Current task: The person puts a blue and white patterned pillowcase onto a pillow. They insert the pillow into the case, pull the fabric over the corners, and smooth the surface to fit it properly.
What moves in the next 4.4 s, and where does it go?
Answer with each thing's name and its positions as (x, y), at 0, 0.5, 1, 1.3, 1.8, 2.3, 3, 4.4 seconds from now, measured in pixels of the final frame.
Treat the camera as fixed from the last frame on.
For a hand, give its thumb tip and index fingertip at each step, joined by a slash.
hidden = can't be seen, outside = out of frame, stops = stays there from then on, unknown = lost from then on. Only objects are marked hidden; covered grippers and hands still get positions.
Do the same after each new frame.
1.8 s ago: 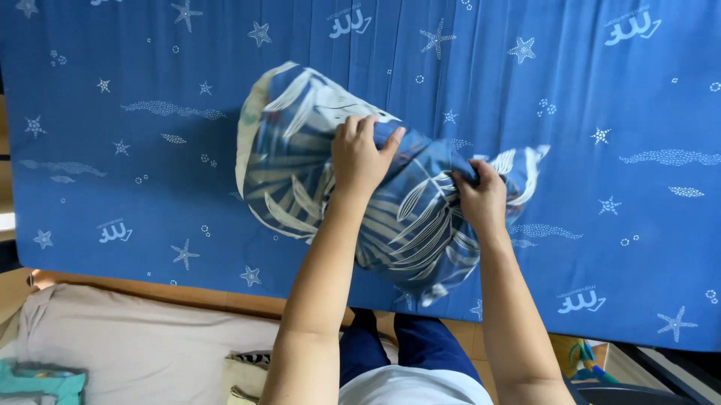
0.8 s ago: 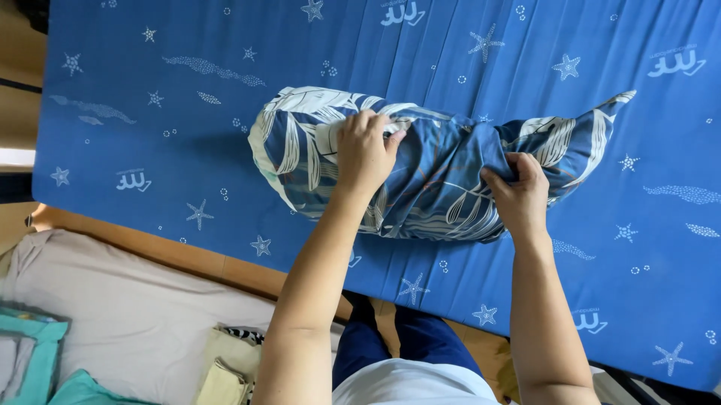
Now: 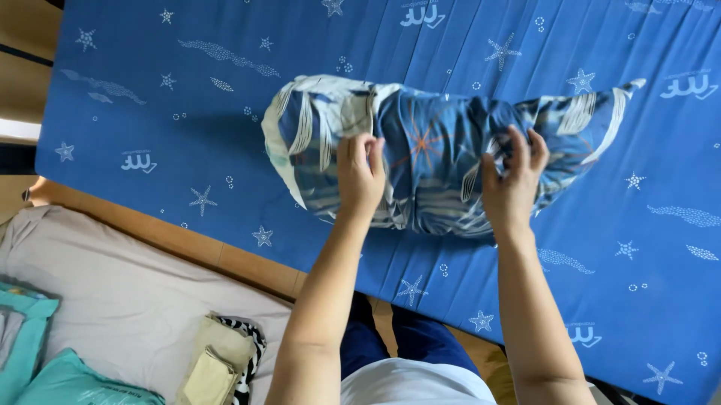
blue and white leaf-patterned pillowcase: (442, 158) (443, 132) (442, 127) (440, 132) (440, 128) (424, 138) (342, 225) (332, 213)
white pillow with teal print: (276, 141) (293, 120) (295, 118) (294, 121) (298, 116) (291, 124) (223, 189) hidden
left hand: (384, 139)/(375, 140) (391, 150)/(383, 142) (372, 139)/(370, 140) (340, 135)/(343, 136) (385, 196)/(370, 193) (353, 191)/(356, 188) (259, 265)/(257, 262) (211, 132)/(214, 140)
right hand: (486, 158)/(510, 131) (431, 168)/(452, 141) (434, 159)/(451, 141) (436, 153)/(458, 130) (438, 205)/(439, 210) (466, 179)/(450, 196) (407, 275)/(397, 277) (333, 141)/(342, 134)

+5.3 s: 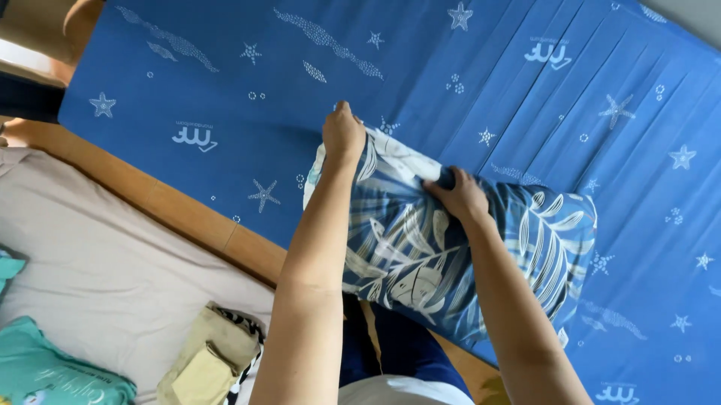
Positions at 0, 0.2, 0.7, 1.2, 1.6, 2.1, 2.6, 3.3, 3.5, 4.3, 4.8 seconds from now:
blue and white leaf-patterned pillowcase: (453, 242) (448, 237) (456, 242) (445, 246) (426, 280) (406, 374) (411, 362) outside outside outside (357, 367)
white pillow with teal print: (313, 180) (317, 169) (323, 163) (318, 148) (258, 207) (205, 286) (210, 323) outside outside outside (325, 321)
left hand: (353, 113)/(350, 110) (370, 124)/(363, 117) (340, 232)/(325, 220) (285, 231)/(293, 233) (291, 265)/(279, 244) (234, 312)/(243, 298) (223, 318)/(217, 295) outside outside (204, 381)/(212, 361) (159, 301)/(163, 296)
right hand: (425, 183)/(453, 162) (445, 167)/(462, 152) (403, 272)/(404, 267) (432, 265)/(427, 269) (440, 296)/(430, 301) (407, 282)/(398, 294) (414, 276)/(411, 273) outside outside outside (319, 338)/(296, 304)

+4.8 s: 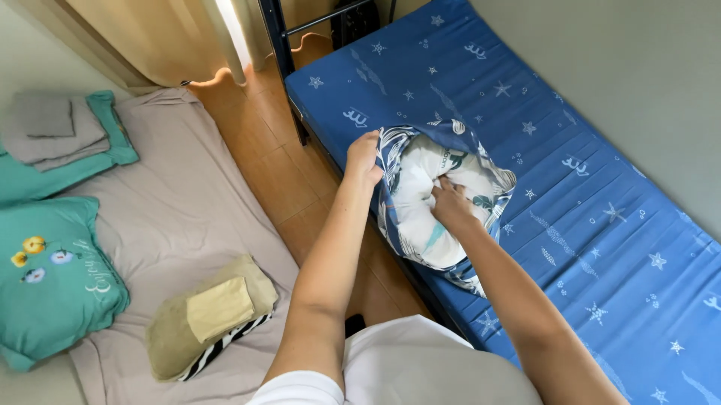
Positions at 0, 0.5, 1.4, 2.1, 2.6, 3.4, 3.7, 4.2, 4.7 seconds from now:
blue and white leaf-patterned pillowcase: (451, 231) (470, 217) (471, 246) (462, 244) (456, 244) (442, 217) (438, 211) (425, 215) (431, 197)
white pillow with teal print: (439, 200) (421, 192) (418, 223) (425, 215) (429, 213) (433, 172) (426, 166) (413, 189) (445, 180)
left hand: (378, 133)/(384, 131) (397, 168)/(401, 162) (382, 161)/(383, 159) (398, 200)/(395, 198) (402, 195)/(397, 188) (415, 194)/(417, 186) (407, 213)/(416, 197) (402, 213)/(400, 185) (429, 207)/(441, 184)
right hand: (429, 211)/(426, 185) (425, 192)/(421, 171) (430, 217)/(432, 155) (426, 180)/(429, 169) (440, 168)/(444, 160) (408, 206)/(410, 194) (401, 208)/(395, 191) (429, 181)/(430, 182) (473, 155)/(449, 152)

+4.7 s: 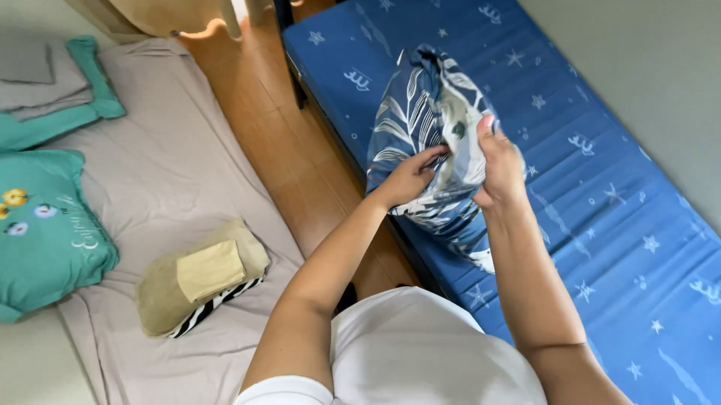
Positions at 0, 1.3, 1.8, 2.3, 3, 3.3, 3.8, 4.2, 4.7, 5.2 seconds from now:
blue and white leaf-patterned pillowcase: (437, 163) (465, 157) (462, 161) (454, 162) (464, 174) (474, 174) (460, 198) (480, 193) (474, 187) (467, 197)
left hand: (432, 176)/(448, 151) (451, 140)/(446, 119) (441, 156)/(427, 127) (417, 130)/(399, 115) (420, 140)/(406, 125) (460, 141)/(452, 126) (519, 200)/(519, 174) (521, 204)/(520, 179) (518, 225)/(522, 199) (510, 232)/(512, 209)
right hand: (487, 118)/(462, 115) (466, 154)/(470, 141) (451, 147)/(467, 135) (445, 151)/(453, 142) (458, 157)/(469, 147) (511, 160)/(519, 157) (546, 202)/(549, 208) (579, 196)/(577, 201) (525, 200)/(537, 190) (507, 248)/(516, 237)

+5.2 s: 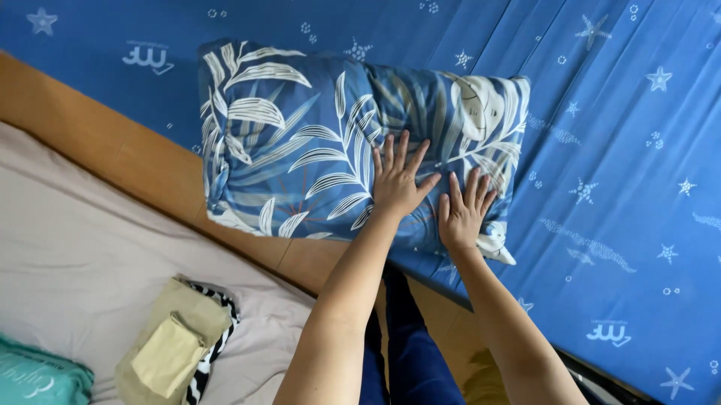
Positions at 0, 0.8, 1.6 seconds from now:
blue and white leaf-patterned pillowcase: (363, 152) (362, 149) (411, 205)
left hand: (437, 176)/(427, 142) (288, 215)/(296, 222) (330, 157)/(344, 150)
right hand: (444, 195)/(452, 173) (402, 213)/(387, 219) (507, 184)/(497, 173)

